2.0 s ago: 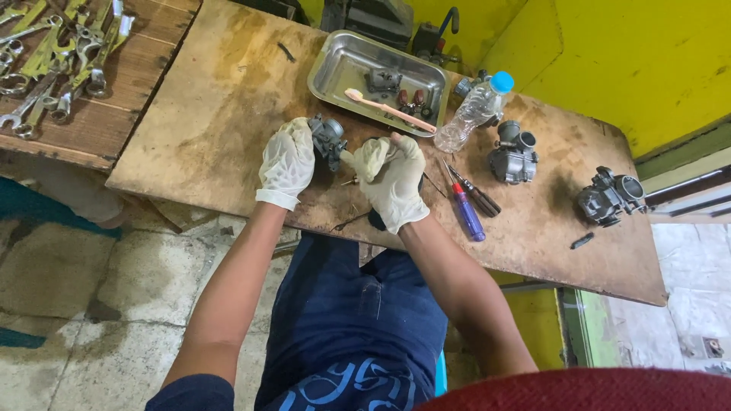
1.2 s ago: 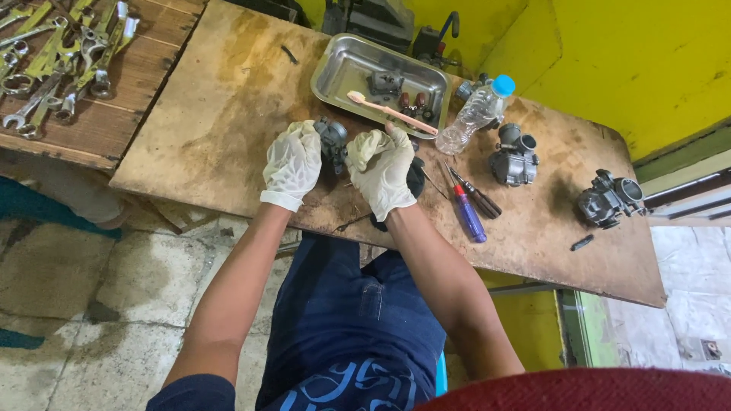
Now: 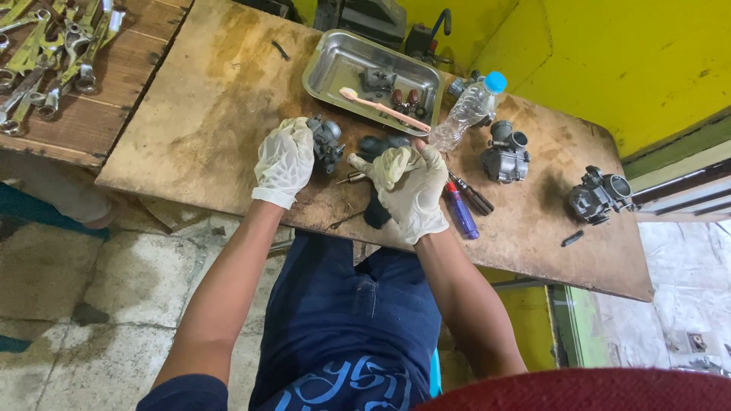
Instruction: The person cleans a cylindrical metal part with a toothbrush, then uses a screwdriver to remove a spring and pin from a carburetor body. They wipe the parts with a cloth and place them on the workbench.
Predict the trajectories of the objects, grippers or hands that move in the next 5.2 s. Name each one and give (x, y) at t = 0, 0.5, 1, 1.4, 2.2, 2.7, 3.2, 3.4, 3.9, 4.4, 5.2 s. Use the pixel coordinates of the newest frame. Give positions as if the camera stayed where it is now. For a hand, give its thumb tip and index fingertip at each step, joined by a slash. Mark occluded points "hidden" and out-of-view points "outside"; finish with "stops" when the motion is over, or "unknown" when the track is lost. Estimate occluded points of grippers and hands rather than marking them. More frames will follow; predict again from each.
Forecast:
right hand: (420, 136)/(400, 171) (404, 137)/(389, 159) (384, 122)/(368, 148) (386, 123)/(370, 154) (421, 155)/(406, 180) (368, 185)/(362, 169) (367, 184)/(366, 169) (370, 175)/(370, 161) (357, 182)/(361, 169) (346, 176)/(353, 163) (340, 171)/(347, 160)

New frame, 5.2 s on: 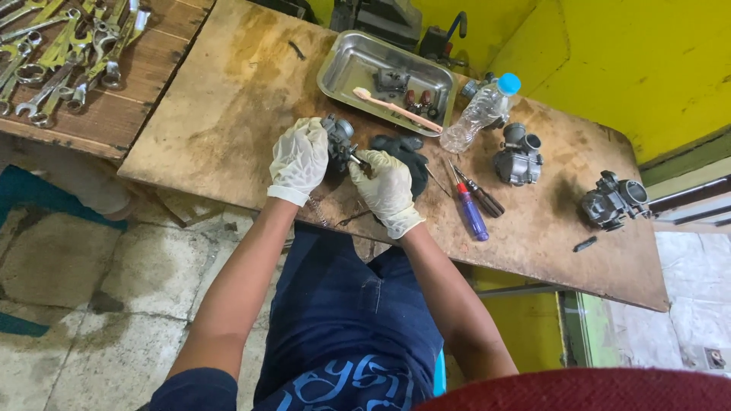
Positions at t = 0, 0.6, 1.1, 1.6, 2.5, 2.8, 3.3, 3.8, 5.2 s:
cylindrical metal slide with needle: (356, 160) (358, 161) (358, 158) (358, 162) (369, 169) (379, 172) (386, 167) (395, 181) (411, 187)
right hand: (350, 168)/(357, 157) (353, 172)/(362, 159) (353, 166)/(357, 159) (353, 168)/(357, 158) (367, 178)/(373, 165) (377, 175)/(381, 159) (376, 172)/(386, 155) (387, 183)/(394, 170) (416, 189)/(402, 167)

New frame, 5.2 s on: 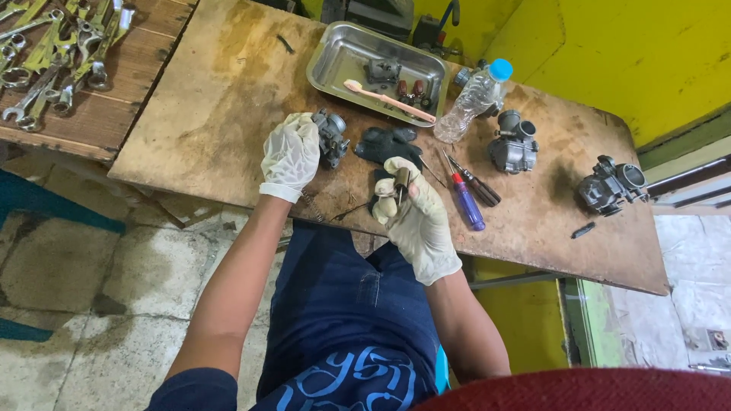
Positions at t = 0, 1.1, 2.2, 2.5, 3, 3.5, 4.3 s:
cylindrical metal slide with needle: (402, 179) (366, 160) (348, 157) stops
right hand: (408, 182)/(394, 160) (360, 162)/(369, 154) (342, 165)/(353, 149) (347, 162)/(349, 151) stops

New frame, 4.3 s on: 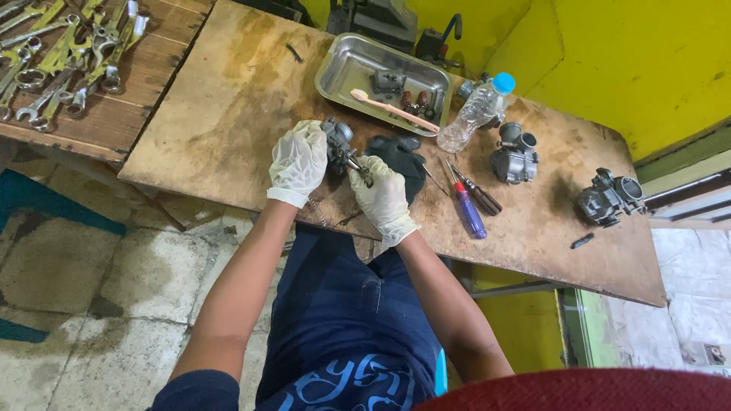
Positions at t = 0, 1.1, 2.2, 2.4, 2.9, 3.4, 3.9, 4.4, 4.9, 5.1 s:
blue and red handled screwdriver: (466, 202) (466, 202) (466, 202) (466, 202) (466, 202) (466, 198) (469, 197) (391, 213) stops
left hand: (314, 129)/(317, 126) (318, 125)/(321, 127) (330, 123)/(331, 123) (331, 122)/(332, 122) (333, 125)/(335, 125) (336, 129)/(340, 130) (331, 126)/(335, 127) stops
right hand: (351, 171)/(357, 160) (343, 170)/(351, 144) (345, 169)/(343, 158) (347, 168)/(345, 160) (360, 171)/(357, 153) (457, 196)/(465, 182) (465, 206)/(471, 186) (385, 219)/(383, 200) stops

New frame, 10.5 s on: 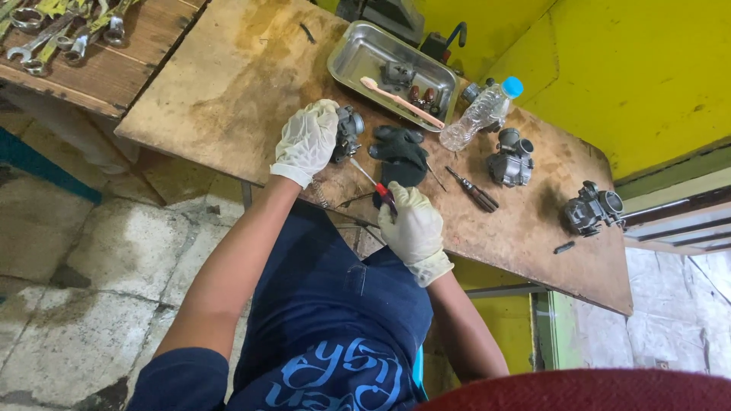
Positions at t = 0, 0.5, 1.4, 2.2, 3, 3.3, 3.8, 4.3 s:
right hand: (387, 209)/(392, 188) (382, 215)/(386, 191) (388, 205)/(390, 175) (385, 203)/(392, 187) (384, 207)/(382, 202) (380, 200)/(387, 186) (386, 201)/(395, 183) (395, 189)/(386, 206)

